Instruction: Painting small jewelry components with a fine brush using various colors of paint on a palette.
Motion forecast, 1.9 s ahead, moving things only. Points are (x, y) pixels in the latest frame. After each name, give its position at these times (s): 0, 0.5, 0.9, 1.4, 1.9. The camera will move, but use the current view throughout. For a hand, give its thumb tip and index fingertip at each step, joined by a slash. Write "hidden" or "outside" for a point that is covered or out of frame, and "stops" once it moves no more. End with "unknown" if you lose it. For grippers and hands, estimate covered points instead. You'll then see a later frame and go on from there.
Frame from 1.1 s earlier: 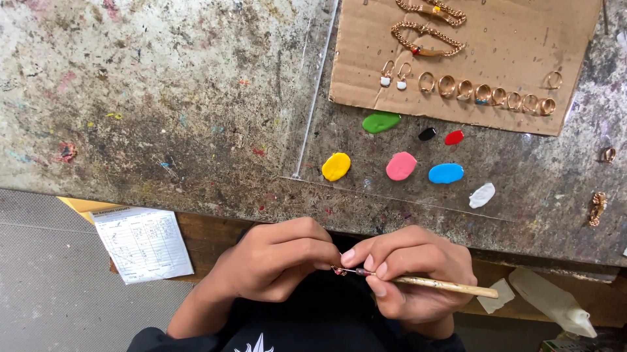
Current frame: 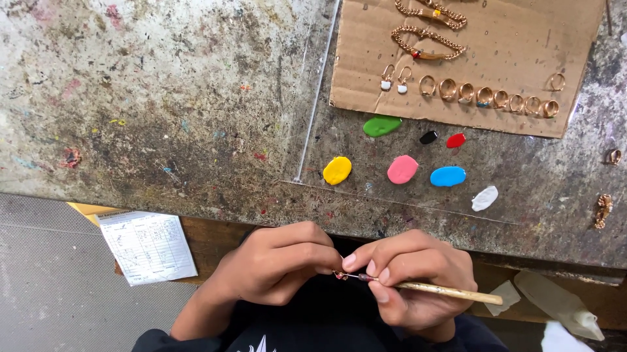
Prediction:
fine brush with wooden handle: (425, 287) (438, 304) (411, 319) (415, 332) (422, 329)
thin gold bangle: (340, 272) (345, 269) (348, 291) (351, 296) (357, 290)
left hand: (322, 262)/(338, 264) (332, 278)/(346, 272) (339, 309)/(348, 304) (346, 316)/(350, 309) (351, 308)/(358, 298)
right hand: (373, 278)/(382, 278) (401, 279)/(390, 273) (370, 289)/(385, 296) (377, 295)/(387, 300) (383, 289)/(392, 294)

